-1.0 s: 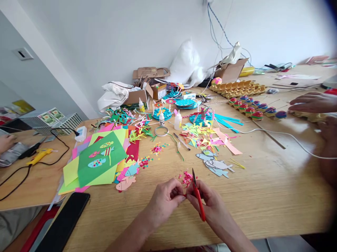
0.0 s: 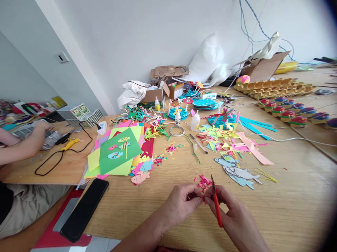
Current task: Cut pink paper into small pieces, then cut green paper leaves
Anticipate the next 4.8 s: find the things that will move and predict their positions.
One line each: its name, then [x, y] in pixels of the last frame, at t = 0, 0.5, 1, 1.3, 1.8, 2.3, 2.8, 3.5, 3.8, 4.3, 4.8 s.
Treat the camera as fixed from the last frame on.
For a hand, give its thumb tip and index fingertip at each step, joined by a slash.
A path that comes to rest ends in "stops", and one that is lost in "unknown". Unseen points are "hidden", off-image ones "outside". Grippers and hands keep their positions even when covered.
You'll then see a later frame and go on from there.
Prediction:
red-handled scissors: [216, 201] [218, 205] [210, 213] [210, 212] [215, 217] [216, 217] [216, 218] [218, 218] [222, 205] [216, 193] [218, 210]
small pink paper strip: [203, 197] [194, 184] [198, 181] [200, 183] [201, 185] [201, 184] [201, 183] [202, 186] [203, 189] [204, 192] [198, 185]
left hand: [205, 200]/[206, 204] [197, 187]/[195, 190] [199, 180]/[197, 184] [202, 184]/[200, 188] [204, 187]/[201, 190] [202, 184]/[200, 187] [203, 185]/[200, 187] [204, 187]/[202, 190] [205, 188]/[201, 189] [204, 195]/[202, 197] [198, 186]/[198, 191]
right hand: [207, 197]/[208, 200] [206, 197]/[208, 202] [202, 201]/[207, 213] [202, 202]/[207, 212] [205, 204]/[213, 219] [206, 205]/[215, 220] [205, 205]/[209, 212] [207, 206]/[213, 217] [208, 203]/[212, 204] [206, 193]/[207, 192] [205, 200]/[212, 207]

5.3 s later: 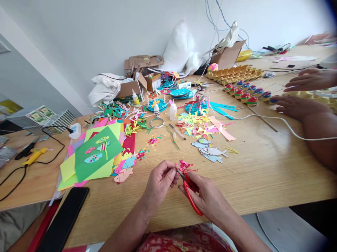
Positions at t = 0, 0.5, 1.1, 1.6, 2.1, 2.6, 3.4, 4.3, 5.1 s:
red-handled scissors: [190, 191] [192, 192] [192, 193] [194, 196] [195, 196] [193, 197] [193, 194] [194, 196] [194, 197]
right hand: [181, 185]/[189, 191] [184, 186]/[191, 194] [183, 188]/[192, 196] [184, 190]/[194, 197] [185, 191]/[196, 199] [182, 190]/[191, 197] [183, 189]/[193, 197] [183, 190]/[195, 200] [183, 191]/[195, 200]

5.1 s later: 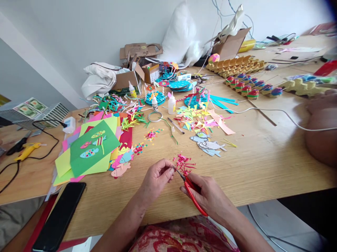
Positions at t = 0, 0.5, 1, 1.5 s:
small pink paper strip: [174, 168] [173, 168] [173, 167] [169, 164]
left hand: [174, 169]/[174, 173] [172, 167]/[172, 171] [174, 168]/[173, 172] [169, 165]/[169, 168]

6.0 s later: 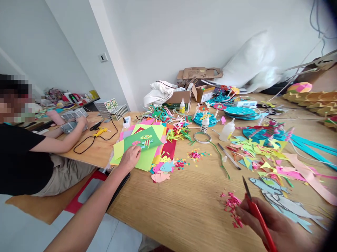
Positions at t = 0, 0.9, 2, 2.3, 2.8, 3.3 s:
red-handled scissors: hidden [169, 146] [168, 139] [170, 134] [166, 124] [166, 118]
green paper sheet: [143, 141] [143, 145] [149, 150] [153, 148] [153, 142] [155, 132]
yellow spotted paper fish: [146, 137] [146, 137] [151, 139] [153, 137] [149, 130] hidden
left hand: [139, 152]/[141, 153] [140, 158]/[142, 160] [152, 152]/[155, 146] [149, 151]/[152, 145] [144, 145]/[146, 139] [150, 145]/[150, 136]

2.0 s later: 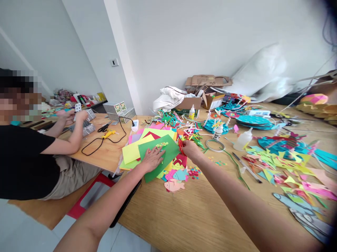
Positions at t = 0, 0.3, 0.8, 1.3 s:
red-handled scissors: [181, 146] [183, 141] [180, 130] [183, 124]
green paper sheet: [160, 155] [164, 154] [167, 148] [170, 137]
yellow spotted paper fish: [162, 144] [164, 142] [163, 135] hidden
left hand: [163, 158]/[165, 151] [160, 157]/[162, 150] [155, 150]/[157, 144] [161, 150]/[161, 141]
right hand: [176, 147]/[177, 145] [179, 143]/[180, 141] [180, 134]/[181, 134] [185, 127]/[184, 128]

